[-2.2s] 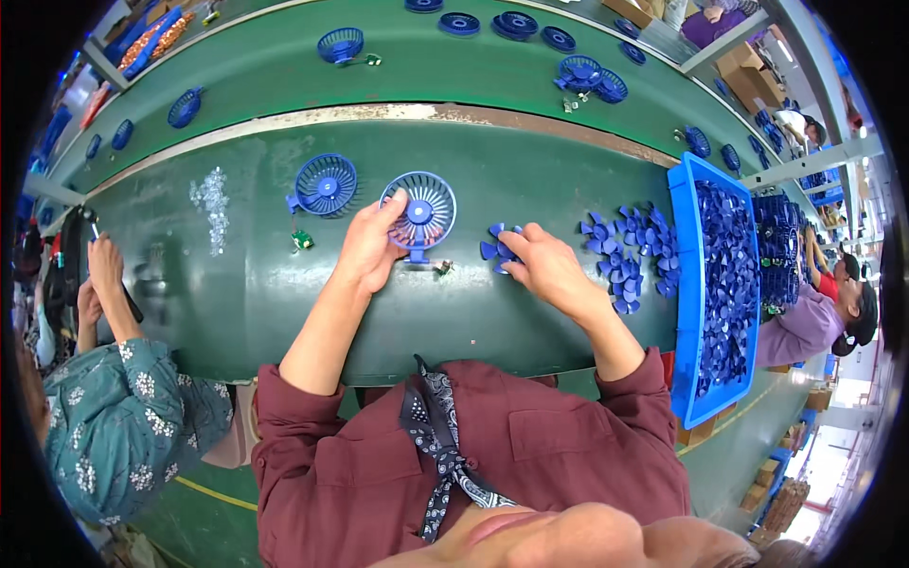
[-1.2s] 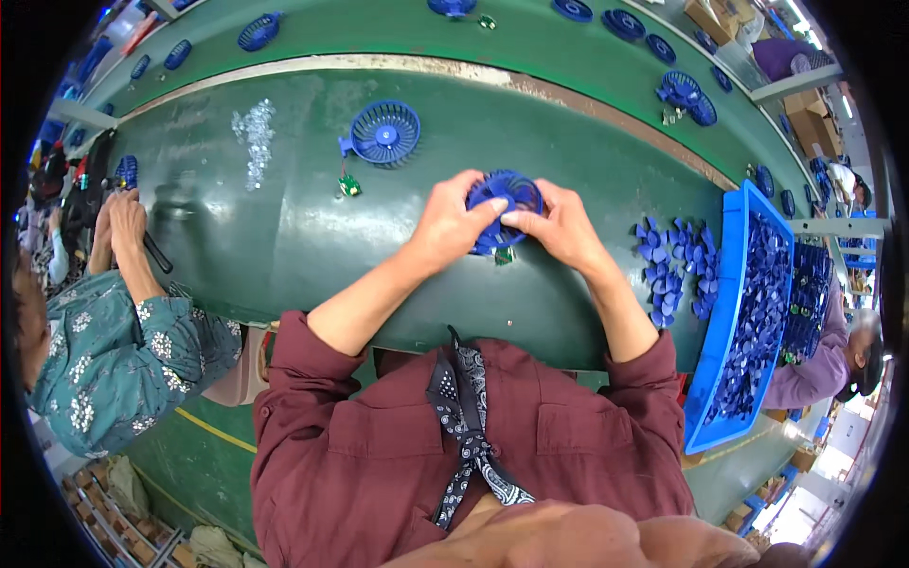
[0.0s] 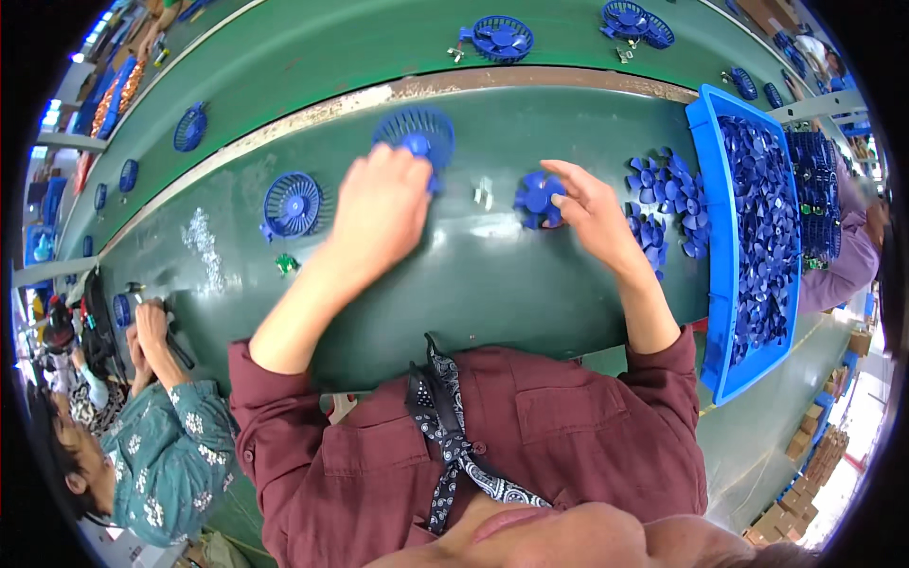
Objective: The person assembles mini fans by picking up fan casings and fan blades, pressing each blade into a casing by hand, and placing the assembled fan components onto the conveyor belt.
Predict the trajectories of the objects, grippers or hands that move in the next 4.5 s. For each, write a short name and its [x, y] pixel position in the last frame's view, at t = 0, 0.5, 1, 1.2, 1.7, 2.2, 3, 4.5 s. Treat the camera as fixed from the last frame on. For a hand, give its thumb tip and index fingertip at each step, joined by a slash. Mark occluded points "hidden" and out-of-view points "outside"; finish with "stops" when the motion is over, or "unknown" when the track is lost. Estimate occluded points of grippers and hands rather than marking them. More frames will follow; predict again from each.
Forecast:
blue fan casing: [415, 141] [411, 241] [383, 253] [390, 249] [422, 250] [596, 45] stops
blue fan casing: [293, 204] [293, 204] [293, 204] [293, 204] [293, 204] [293, 204] [359, 200] [441, 167]
blue fan blade: [540, 199] [536, 205] [435, 242] [406, 243] [430, 242] [596, 43] stops
blue fan blade: hidden hidden hidden hidden hidden hidden [475, 231] [439, 166]
left hand: [418, 190]/[414, 176] [403, 197]/[393, 183] [394, 191]/[418, 201] [406, 199]/[430, 201] [439, 229]/[427, 210] [274, 201]/[249, 192] [346, 185]/[365, 186] [406, 177]/[389, 156]
right hand: [560, 202]/[546, 171] [538, 209]/[546, 186] [462, 244]/[459, 211] [432, 238]/[421, 209] [446, 239]/[458, 215] [633, 132]/[649, 112] [496, 238]/[478, 214] [454, 157]/[461, 149]

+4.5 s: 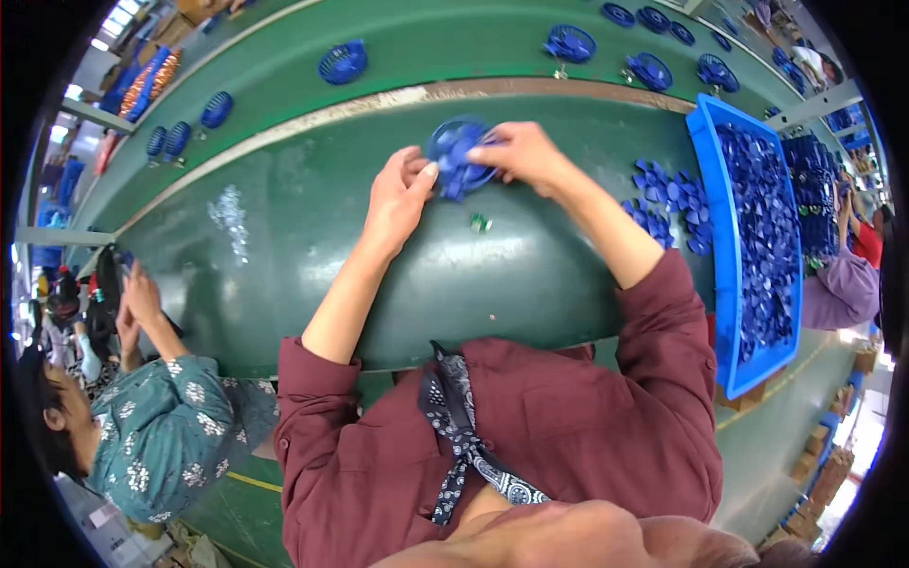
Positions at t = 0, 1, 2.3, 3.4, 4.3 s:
blue fan casing: [463, 155] [632, 53] stops
blue fan casing: [342, 62] [443, 206] [418, 211] [527, 59] [527, 59]
blue fan casing: [216, 109] [216, 109] hidden [263, 105] [414, 213]
blue fan blade: [462, 153] [632, 52] stops
blue fan blade: hidden [571, 151] [424, 208] [527, 57] [527, 57]
left hand: [432, 166]/[417, 152] [446, 183]/[445, 167] [428, 200]/[431, 191] [268, 122]/[266, 103] [405, 196]/[398, 180]
right hand: [474, 153]/[481, 150] [587, 161]/[582, 141] [438, 220]/[430, 185] [664, 249]/[681, 224] [615, 142]/[621, 126]

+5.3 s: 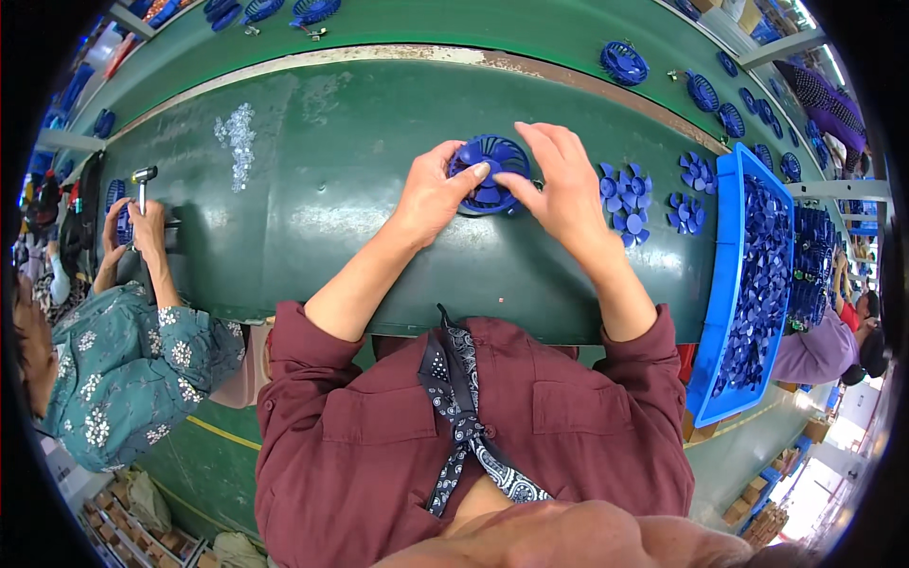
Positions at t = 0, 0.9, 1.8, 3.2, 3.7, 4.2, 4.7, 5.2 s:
blue fan casing: [490, 175] [712, 110] stops
blue fan casing: [315, 9] outside [501, 190] [528, 215] [522, 217] [525, 219] [522, 218] [505, 199]
blue fan blade: [487, 176] [712, 109] stops
blue fan blade: [603, 192] [603, 192] [561, 214] [546, 188] [553, 186] [556, 187] [563, 189] [575, 185]
left hand: [487, 168]/[485, 158] [339, 19]/[329, 9] [436, 160]/[432, 141] [460, 190]/[460, 179] [457, 192]/[458, 184] [468, 202]/[465, 186] [465, 194]/[464, 187] [458, 181]/[466, 182]
right hand: [505, 181]/[519, 135] [643, 188]/[647, 169] [565, 226]/[573, 208] [528, 204]/[544, 185] [530, 198]/[550, 176] [530, 199]/[550, 178] [532, 199]/[551, 176] [548, 199]/[565, 177]

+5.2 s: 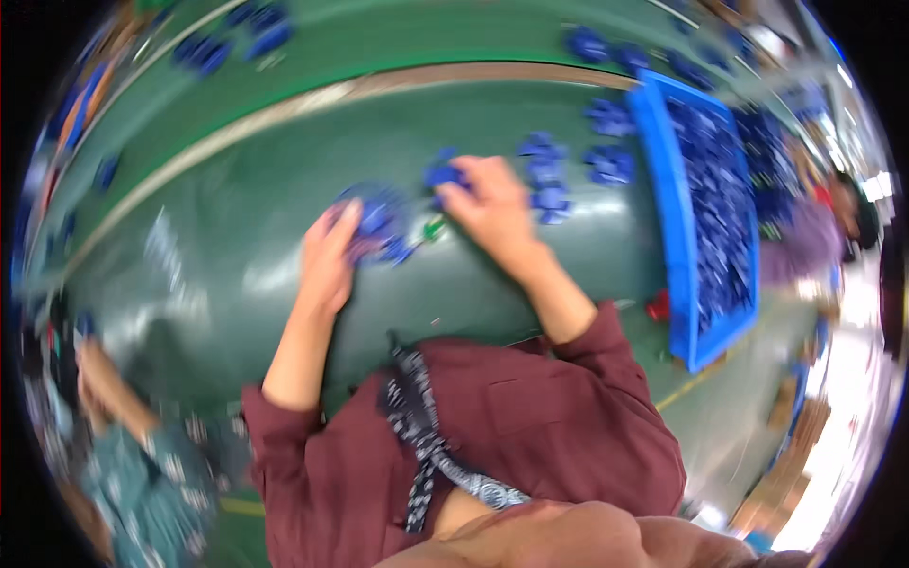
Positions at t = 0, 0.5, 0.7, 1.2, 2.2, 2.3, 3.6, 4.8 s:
blue fan casing: [369, 222] [357, 232] [353, 231] [411, 138] [509, 32] stops
blue fan casing: [270, 38] [270, 38] [270, 38] [270, 38] [378, 152] [362, 188] [319, 239] [467, 35]
blue fan casing: [107, 172] [107, 172] [107, 172] [107, 172] [107, 172] [107, 172] [107, 172] [174, 115]
blue fan blade: [449, 177] [353, 233] [344, 232] [410, 135] [509, 31] stops
blue fan blade: [541, 156] [541, 156] [541, 156] [541, 156] [510, 141] [492, 146] [338, 223] [467, 34]
left hand: [350, 211]/[363, 207] [371, 207]/[384, 200] [373, 214]/[373, 203] [370, 147]/[357, 133] [365, 194]/[369, 182] [371, 219]/[370, 207] [358, 204]/[363, 193] [174, 134]/[167, 129]
right hand: [441, 197]/[451, 170] [390, 235]/[382, 208] [396, 218]/[390, 173] [428, 134]/[434, 133] [512, 160]/[509, 132] [499, 163]/[495, 134] [377, 224]/[364, 187] [559, 213]/[562, 186]

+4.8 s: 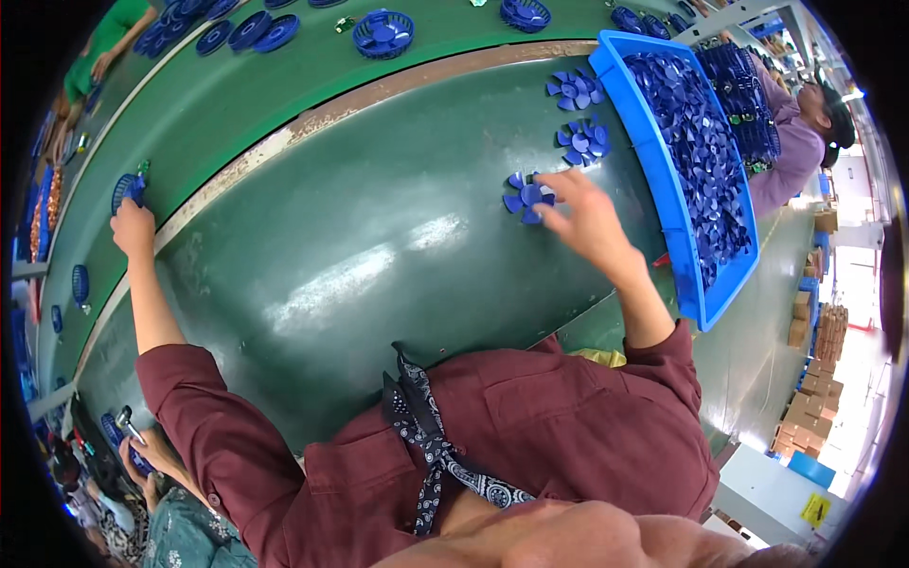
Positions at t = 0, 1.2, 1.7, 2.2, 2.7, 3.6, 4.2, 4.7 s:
blue fan casing: [129, 193] [363, 315] [338, 363] [375, 325] [385, 61] stops
blue fan casing: [80, 284] [80, 284] [80, 284] [80, 284] [80, 284] [80, 284] [80, 284] [134, 234]
blue fan blade: [528, 196] [389, 372] [337, 363] [376, 352] [386, 82] [386, 82] hidden hidden
blue fan blade: hidden hidden hidden hidden [564, 90] [396, 250] [399, 262] [404, 250]
left hand: [136, 211]/[128, 207] [346, 245]/[346, 238] [360, 262]/[367, 248] [367, 271]/[350, 253] [329, 256]/[321, 239] [351, 258]/[341, 240] [172, 212]/[152, 209] [177, 205]/[177, 200]
right hand: [542, 207]/[541, 178] [419, 297]/[407, 265] [383, 281]/[370, 259] [382, 276]/[389, 248] [533, 92]/[555, 65] [464, 149]/[471, 112] [402, 284]/[386, 254] [407, 275]/[393, 245]

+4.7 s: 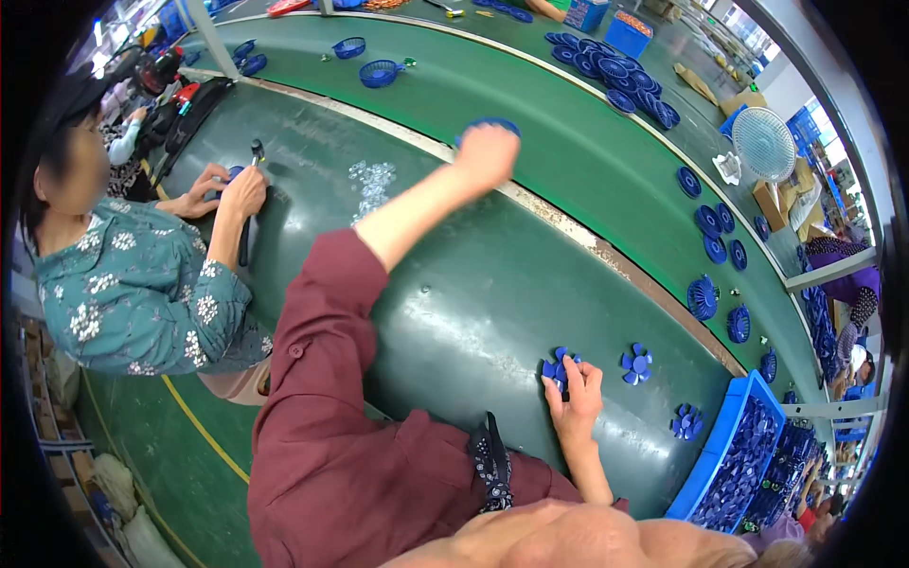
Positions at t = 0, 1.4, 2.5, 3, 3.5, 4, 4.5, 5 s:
blue fan casing: [489, 136] [545, 340] [539, 325] [543, 336] [534, 342] [694, 262] stops
blue fan casing: [379, 72] [379, 72] [379, 72] [379, 72] [379, 72] [379, 72] [488, 117] [548, 326]
blue fan blade: [562, 369] [537, 338] [533, 319] [538, 336] [533, 340] [695, 261] stops
blue fan blade: [636, 364] [636, 364] [636, 364] [636, 364] [636, 364] [636, 364] [622, 363] [617, 362]
left hand: [495, 160]/[497, 157] [538, 314]/[544, 320] [536, 316]/[534, 305] [543, 331]/[546, 321] [533, 337]/[533, 323] [540, 299]/[540, 261] [477, 133]/[478, 130] [511, 317]/[524, 294]
right hand: [546, 383]/[567, 360] [536, 350]/[550, 326] [550, 345]/[569, 324] [537, 347]/[552, 328] [537, 348]/[549, 328] [649, 319]/[660, 308] [611, 371]/[627, 355] [603, 371]/[621, 351]

